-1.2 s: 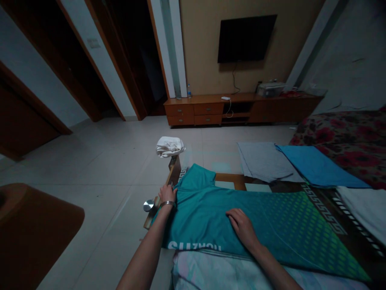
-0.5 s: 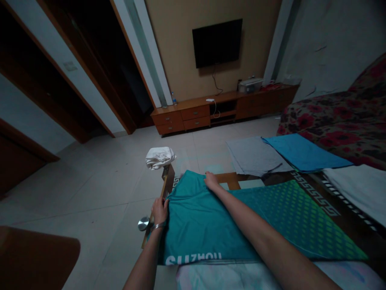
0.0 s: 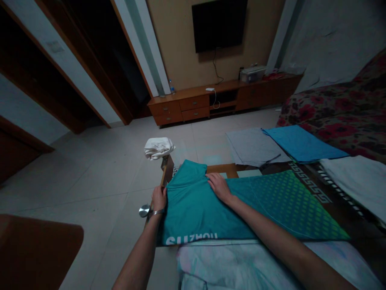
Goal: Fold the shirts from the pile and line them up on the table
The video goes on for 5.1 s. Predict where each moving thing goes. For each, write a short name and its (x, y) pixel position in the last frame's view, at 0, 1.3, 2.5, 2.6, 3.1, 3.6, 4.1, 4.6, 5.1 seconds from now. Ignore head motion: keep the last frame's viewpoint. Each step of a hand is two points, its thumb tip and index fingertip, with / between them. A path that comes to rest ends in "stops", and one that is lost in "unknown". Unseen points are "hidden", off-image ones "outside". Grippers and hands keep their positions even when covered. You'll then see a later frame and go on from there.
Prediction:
teal sports T-shirt with white lettering: (232, 208) (226, 216) (226, 216) (226, 216) (226, 216) (226, 216) (217, 205) (214, 215) (236, 216)
left hand: (165, 189)/(165, 190) (174, 229)/(175, 213) (166, 226)/(161, 215) (178, 213)/(174, 202) (197, 195)/(193, 185) (195, 196)/(192, 189) (192, 198)/(192, 190) (193, 198)/(193, 191) (182, 209)/(185, 204)
right hand: (209, 182)/(207, 176) (306, 211)/(298, 199) (286, 199)/(280, 189) (273, 196)/(267, 187) (270, 182)/(266, 175) (233, 167)/(232, 162) (185, 170)/(187, 163) (180, 167)/(178, 164) (201, 219)/(195, 222)

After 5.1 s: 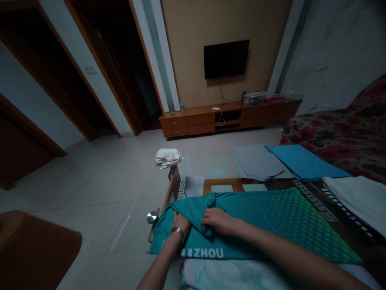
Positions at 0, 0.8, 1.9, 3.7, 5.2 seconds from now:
left hand: (190, 215)/(194, 211) (181, 212)/(179, 206) unknown
right hand: (210, 224)/(204, 227) (209, 211)/(211, 209) (220, 206)/(223, 203) (218, 198)/(216, 194) (224, 193)/(221, 192)

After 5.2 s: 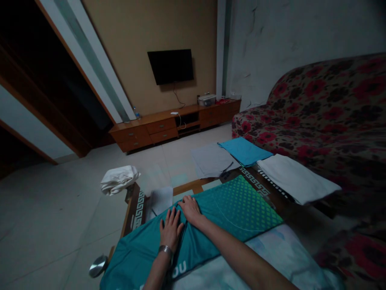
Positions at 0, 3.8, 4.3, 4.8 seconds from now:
teal sports T-shirt with white lettering: (202, 227) (183, 250) (162, 261) (158, 260)
right hand: (182, 206)/(180, 205) (183, 269)/(172, 278) outside outside

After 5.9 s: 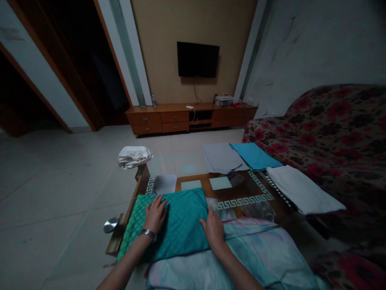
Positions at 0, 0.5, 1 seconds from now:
left hand: (164, 210)/(168, 202) (193, 213)/(197, 206) (192, 206)/(193, 196)
right hand: (204, 219)/(209, 208) (202, 211)/(202, 209) (197, 205)/(197, 203)

